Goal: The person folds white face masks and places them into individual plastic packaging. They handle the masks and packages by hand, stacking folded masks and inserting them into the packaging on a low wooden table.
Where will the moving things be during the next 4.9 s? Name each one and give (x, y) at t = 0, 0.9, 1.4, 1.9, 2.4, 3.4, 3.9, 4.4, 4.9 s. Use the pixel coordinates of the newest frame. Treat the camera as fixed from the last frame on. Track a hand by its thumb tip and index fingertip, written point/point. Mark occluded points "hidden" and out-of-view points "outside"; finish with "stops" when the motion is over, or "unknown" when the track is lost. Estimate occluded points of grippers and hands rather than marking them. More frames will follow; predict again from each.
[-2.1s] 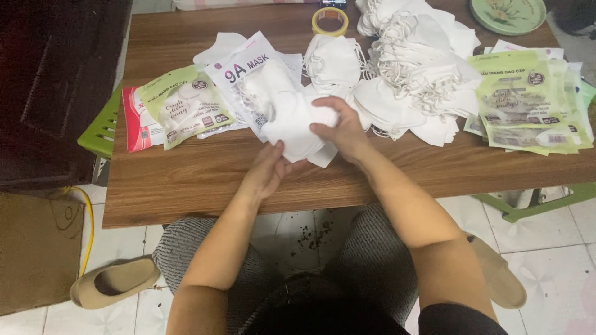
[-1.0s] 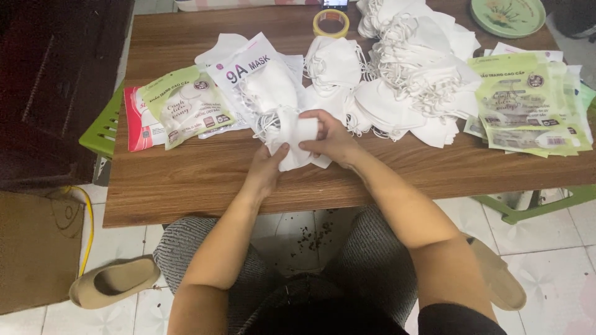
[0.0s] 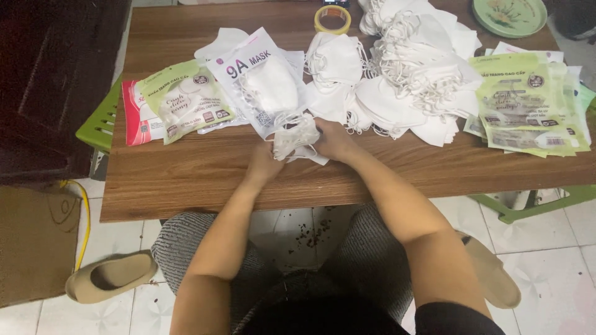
stack of white folded masks: (295, 137) (300, 141) (302, 144) (279, 132) (271, 117) (221, 108) (182, 90) (297, 142) (339, 113)
green and clear plastic mask pouch: (518, 90) (518, 90) (518, 90) (518, 90) (534, 91) (406, 43) (264, 131) (264, 131) (262, 161)
left hand: (296, 150)/(288, 135) (295, 145)/(288, 141) (297, 148)/(287, 132) (291, 143)/(287, 133) (292, 131)/(276, 122) (251, 110)/(224, 106) (203, 95)/(183, 92) (301, 170)/(297, 150) (296, 163)/(280, 137)
right hand: (305, 144)/(307, 129) (309, 148)/(310, 140) (309, 151)/(307, 140) (493, 75)/(508, 71) (495, 123)/(505, 126) (349, 129)/(365, 100) (266, 217)/(264, 203) (300, 168)/(322, 94) (335, 117)/(352, 95)

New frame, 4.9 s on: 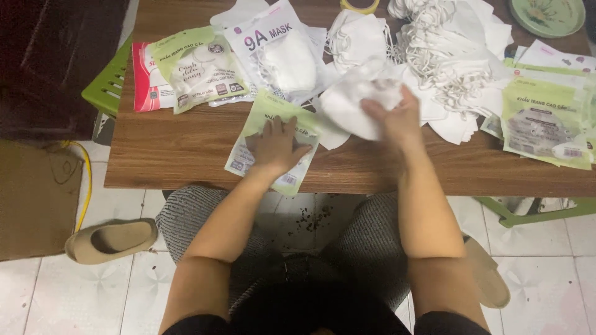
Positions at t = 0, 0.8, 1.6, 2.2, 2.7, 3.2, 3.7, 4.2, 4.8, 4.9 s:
stack of white folded masks: (361, 100) (388, 86) (387, 86) (388, 87) (386, 88) (386, 89) (384, 90) (382, 91) (314, 130) (320, 128)
green and clear plastic mask pouch: (273, 142) (271, 153) (271, 153) (272, 153) (270, 152) (260, 144) (268, 149) (273, 152) (275, 152) (272, 148)
left hand: (309, 149)/(294, 119) (323, 161)/(306, 144) (302, 150)/(303, 133) (306, 147)/(304, 147) (319, 152)/(302, 136) (290, 138)/(289, 123) (296, 141)/(301, 130) (309, 149)/(302, 130) (303, 132)/(295, 121) (296, 125)/(290, 115)
right hand: (358, 105)/(378, 82) (390, 84)/(411, 69) (392, 85)/(412, 69) (390, 85)/(412, 68) (388, 86)/(409, 70) (389, 87)/(411, 71) (387, 88)/(408, 71) (384, 89)/(404, 72) (314, 133)/(324, 113) (322, 131)/(332, 111)

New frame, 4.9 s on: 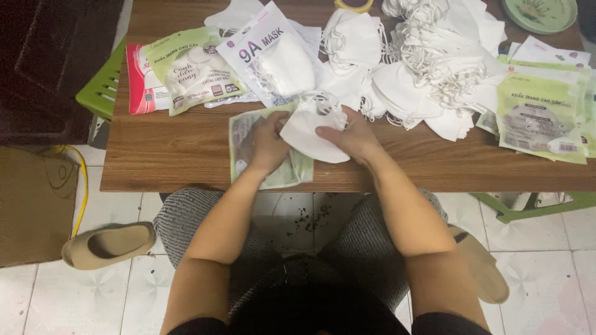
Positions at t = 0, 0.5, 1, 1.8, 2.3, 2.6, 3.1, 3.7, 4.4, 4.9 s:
stack of white folded masks: (316, 128) (316, 138) (308, 141) (267, 133) (298, 96) (313, 87) (310, 107) hidden hidden hidden
green and clear plastic mask pouch: (268, 149) (268, 147) (266, 122) (262, 124) (298, 85) (313, 75) (312, 100) (245, 60) (188, 30) (188, 30)
white folded face mask: (346, 97) (346, 97) (346, 97) (346, 97) (346, 97) (346, 97) (346, 97) (346, 97) (319, 109) (335, 108)
left hand: (292, 126)/(285, 116) (294, 130)/(290, 113) (306, 134)/(305, 107) (318, 148)/(325, 125) (303, 130)/(277, 112) (327, 145)/(314, 123) (280, 127)/(287, 110) (253, 99)/(236, 96) (245, 99)/(241, 72) (297, 128)/(301, 95)
right hand: (317, 131)/(327, 111) (310, 143)/(318, 124) (304, 143)/(299, 122) (292, 155)/(284, 140) (304, 142)/(299, 128) (316, 136)/(313, 120) (327, 126)/(327, 111) (358, 96)/(357, 87) (336, 126)/(352, 103) (356, 121)/(359, 112)

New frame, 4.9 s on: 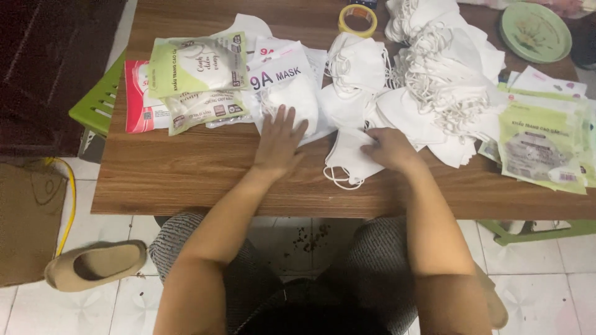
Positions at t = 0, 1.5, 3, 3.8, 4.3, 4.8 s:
white 9A mask package: (286, 92) (271, 67) stops
white folded face mask: (355, 155) (328, 167) (319, 152) (308, 163) (305, 162) (300, 167)
white folded face mask: hidden (404, 113) (396, 105) (326, 158) (320, 154) (315, 165)
left hand: (301, 154)/(306, 121) (304, 142)/(309, 137) (298, 137)/(308, 130) (310, 137)/(314, 135) (298, 131)/(302, 130) (300, 132)/(305, 134)
right hand: (362, 149)/(364, 140) (328, 160)/(331, 151) (386, 122)/(394, 110) (334, 145)/(328, 146) (359, 133)/(349, 130) (336, 162)/(331, 159)

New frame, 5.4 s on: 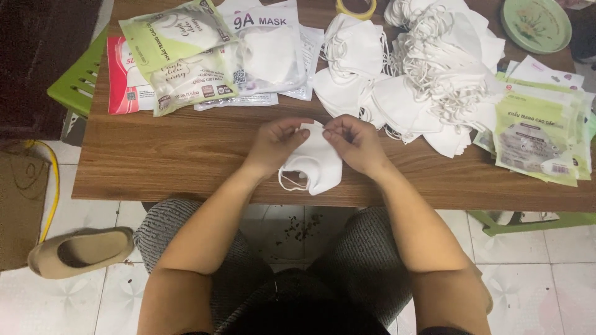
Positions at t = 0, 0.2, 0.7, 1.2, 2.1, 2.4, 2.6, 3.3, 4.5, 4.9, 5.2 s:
white folded face mask: (298, 163) (299, 162) (307, 145) (304, 141) (305, 140) (306, 139) (302, 135) hidden hidden hidden hidden
white folded face mask: (318, 157) (317, 157) (311, 145) (306, 141) (307, 139) (308, 139) (304, 135) hidden hidden hidden hidden
small bunch of white masks: (399, 102) (399, 102) (390, 98) (417, 81) (372, 117) (372, 119) (377, 114) stops
white folded face mask: hidden hidden hidden hidden hidden hidden (373, 116) (307, 142) stops
white folded face mask: hidden hidden hidden hidden hidden hidden hidden (380, 115) (370, 121) (368, 121) (365, 124)
left hand: (308, 133)/(312, 122) (308, 134)/(311, 121) (297, 128)/(306, 121) (291, 124)/(300, 118) (291, 123)/(290, 100) (290, 124)/(286, 101) (287, 123)/(284, 101) (301, 125)/(290, 106) (296, 123)/(300, 120) stops
right hand: (326, 134)/(323, 130) (324, 134)/(323, 130) (388, 123)/(389, 102) (430, 99)/(434, 77) (391, 113)/(389, 95) (387, 112)/(393, 93) (371, 108)/(372, 101) (325, 141)/(314, 122) (368, 127)/(382, 105) (370, 126)/(379, 111) (379, 116)/(381, 104)

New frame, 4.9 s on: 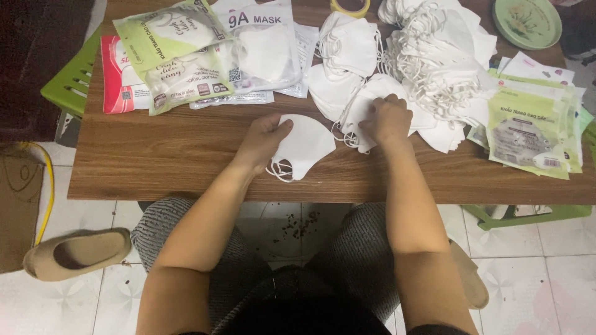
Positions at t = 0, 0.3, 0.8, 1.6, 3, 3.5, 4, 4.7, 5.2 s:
white folded face mask: (364, 119) (361, 122) (362, 122) (363, 121) (315, 151) (305, 144) (304, 143) (295, 142) hidden
white folded face mask: hidden hidden hidden hidden (374, 112) (363, 120) (364, 119) (331, 149) (319, 154)
right hand: (366, 124)/(374, 108) (375, 114)/(377, 102) (377, 110)/(375, 105) (374, 108)/(377, 100) (316, 129)/(318, 124) (367, 123)/(377, 101) (369, 122)/(377, 103) (328, 131)/(331, 123) (310, 139)/(313, 135)

